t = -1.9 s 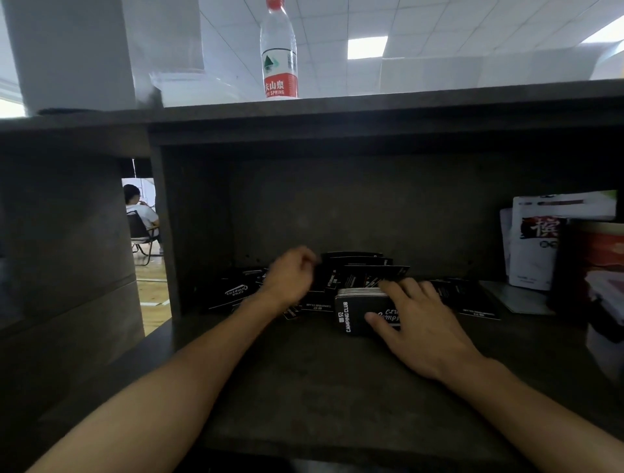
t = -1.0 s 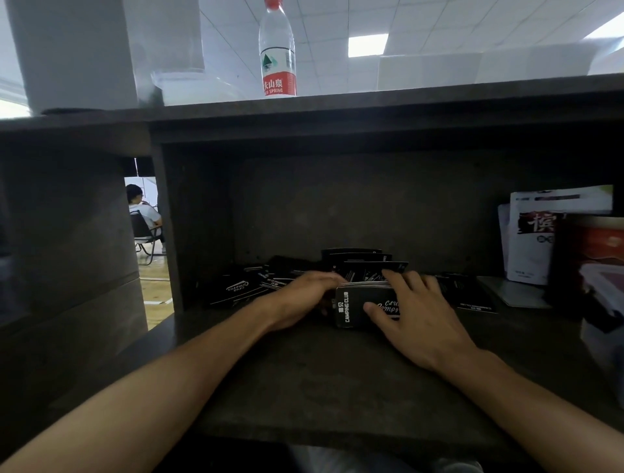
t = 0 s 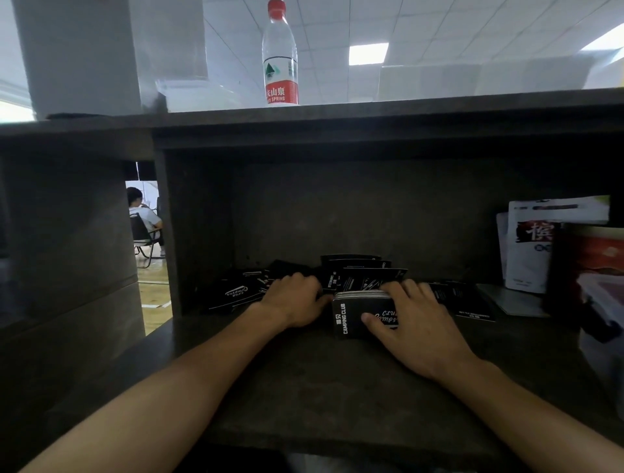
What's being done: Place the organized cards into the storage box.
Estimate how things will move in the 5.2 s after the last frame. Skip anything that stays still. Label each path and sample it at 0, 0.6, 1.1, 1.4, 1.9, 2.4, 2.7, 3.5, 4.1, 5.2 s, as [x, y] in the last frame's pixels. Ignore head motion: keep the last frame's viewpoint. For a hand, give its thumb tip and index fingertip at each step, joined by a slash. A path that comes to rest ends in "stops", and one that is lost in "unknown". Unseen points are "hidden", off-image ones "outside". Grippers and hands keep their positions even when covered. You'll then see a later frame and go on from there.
black printed card: hidden hidden hidden [326, 272] [361, 282] hidden hidden hidden hidden hidden
left hand: [328, 295]/[318, 292] [336, 282]/[352, 291] [338, 289]/[318, 272] [313, 260]/[313, 257] [333, 270]/[348, 280] [326, 291]/[324, 275] [300, 238]/[304, 246] [296, 288]/[302, 272] [329, 290]/[318, 283] [318, 279]/[314, 270]
right hand: [362, 310]/[376, 280] [363, 310]/[376, 281] [363, 309]/[376, 281] [362, 309]/[379, 280] [365, 308]/[385, 269] [365, 309]/[376, 277] stops

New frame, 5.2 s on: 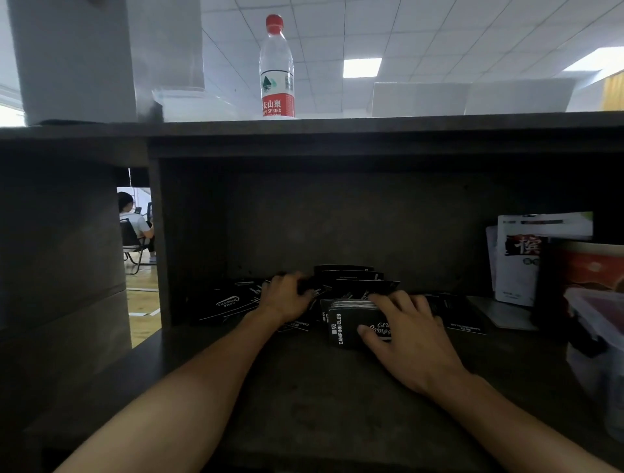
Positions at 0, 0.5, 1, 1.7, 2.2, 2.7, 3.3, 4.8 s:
black printed card: hidden [305, 273] [355, 291] hidden hidden hidden hidden hidden
black printed card: hidden hidden hidden [318, 297] [362, 294] hidden hidden hidden
black printed card: hidden hidden hidden hidden hidden [301, 313] [322, 268] [361, 296]
left hand: [312, 289]/[308, 280] [290, 269]/[294, 265] [330, 293]/[341, 300] [310, 290]/[310, 286] [335, 304]/[346, 307] [289, 333]/[304, 304] [282, 252]/[292, 254] [336, 294]/[352, 295]
right hand: [358, 322]/[369, 287] [359, 321]/[368, 287] [359, 322]/[376, 276] [361, 322]/[371, 290] [363, 322]/[384, 275] [364, 323]/[375, 287] [364, 322]/[382, 278] [362, 322]/[378, 279]

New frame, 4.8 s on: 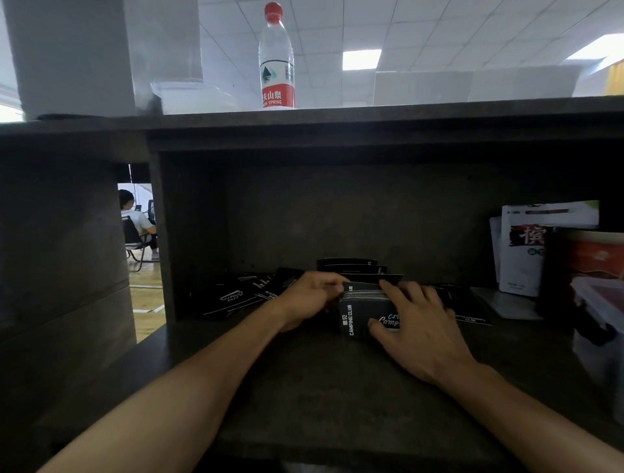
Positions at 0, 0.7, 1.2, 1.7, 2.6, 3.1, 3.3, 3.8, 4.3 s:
thick stack of black cards: [371, 316] [371, 315] [370, 316] [370, 316] [371, 314] [370, 315] [370, 315] [370, 317] [349, 320]
black printed card: hidden [332, 274] [366, 286] hidden hidden hidden hidden hidden hidden
left hand: [340, 287]/[356, 288] [319, 264]/[327, 263] [340, 288]/[355, 289] [335, 307]/[346, 301] [333, 272]/[344, 285] [304, 272]/[309, 266] [275, 303]/[287, 285] [278, 276]/[280, 283] [256, 271]/[265, 265]
right hand: [367, 314]/[382, 271] [366, 315]/[376, 280] [367, 315]/[385, 268] [367, 315]/[380, 279] [366, 316]/[385, 264] [366, 316]/[380, 280] [365, 316]/[379, 281] [365, 316]/[378, 281] [344, 319]/[354, 282]

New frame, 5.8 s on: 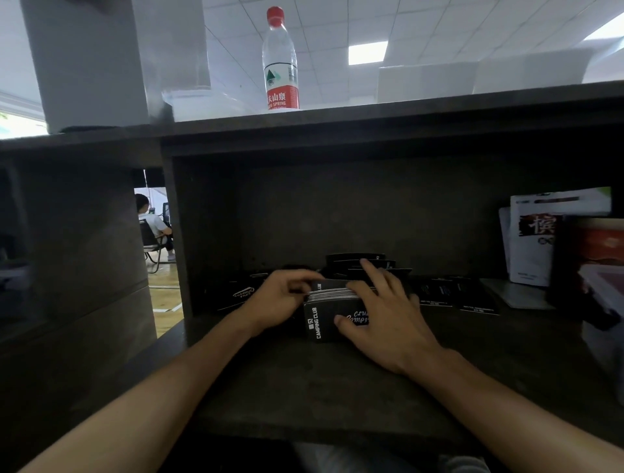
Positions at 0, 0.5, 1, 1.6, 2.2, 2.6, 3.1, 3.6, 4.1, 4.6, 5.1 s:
thick stack of black cards: [338, 315] [337, 316] [339, 315] [338, 314] [339, 314] [339, 313] [348, 313] [356, 316] [533, 213] outside outside
black printed card: hidden hidden hidden [288, 284] [312, 280] [328, 286] hidden hidden hidden hidden hidden
left hand: [303, 298]/[324, 283] [290, 297]/[295, 288] [284, 277]/[294, 269] [278, 292]/[290, 267] [284, 279]/[291, 249] [306, 284]/[331, 279] [340, 272]/[347, 271] [327, 269]/[346, 281] [355, 310]/[352, 327] [547, 328]/[540, 272] [601, 358]/[619, 280]
right hand: [334, 315]/[343, 279] [333, 314]/[343, 278] [332, 313]/[349, 274] [334, 312]/[345, 276] [334, 311]/[345, 275] [334, 313]/[346, 273] [344, 315]/[361, 269] [353, 314]/[366, 287] [528, 195]/[544, 194] outside outside

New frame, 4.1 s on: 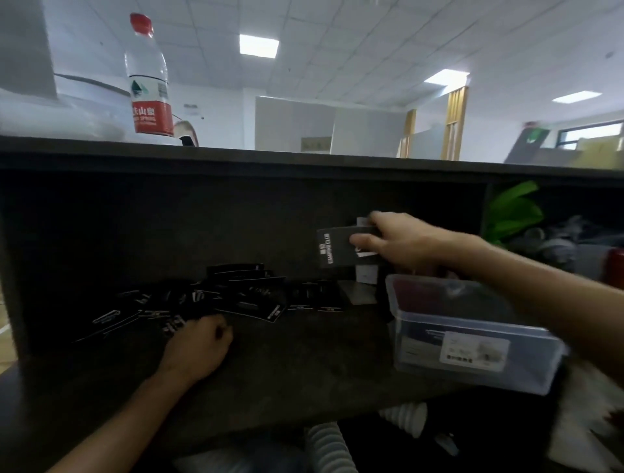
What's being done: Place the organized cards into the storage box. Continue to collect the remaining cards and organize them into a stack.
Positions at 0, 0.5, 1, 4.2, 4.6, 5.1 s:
thick stack of black cards: [353, 247] [463, 277] [450, 296] [434, 307] [425, 305] [422, 307]
left hand: [229, 324]/[225, 341] [359, 326]/[358, 286] [386, 340]/[396, 290] [399, 352]/[387, 292] [392, 350]/[382, 291] [193, 326]/[191, 308]
right hand: [349, 236]/[361, 232] [448, 266]/[463, 277] [433, 283]/[445, 292] [433, 311]/[434, 318] [435, 307]/[442, 312] [271, 310]/[271, 305]

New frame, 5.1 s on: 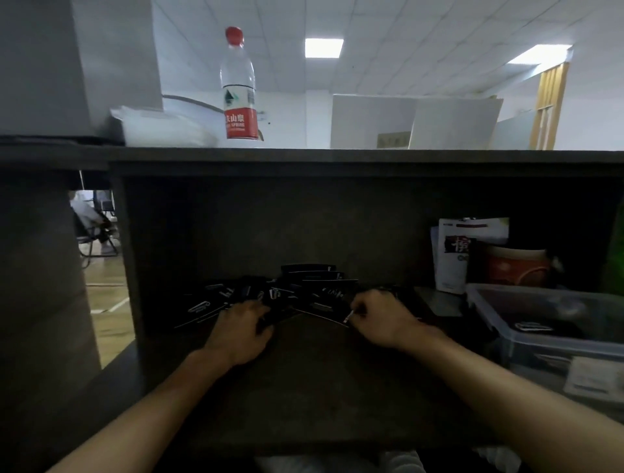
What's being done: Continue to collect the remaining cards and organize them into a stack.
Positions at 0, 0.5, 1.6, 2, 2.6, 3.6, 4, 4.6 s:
thin stack of black cards: [325, 308] [321, 303] [350, 319] [356, 326] [355, 325] [318, 328] [316, 330] [333, 320]
black printed card: hidden hidden hidden [337, 313] [354, 309] hidden hidden hidden
left hand: [274, 324]/[271, 305] [268, 326]/[272, 314] [317, 304]/[332, 292] [307, 310]/[327, 294] [332, 305]/[349, 307] [271, 326]/[265, 312] [267, 324]/[270, 319] [284, 331]/[266, 323]
right hand: [350, 315]/[349, 310] [328, 312]/[336, 303] [362, 328]/[354, 321] [367, 328]/[368, 326] [372, 325]/[372, 291] [314, 325]/[324, 311] [313, 328]/[324, 318] [331, 316]/[343, 302]

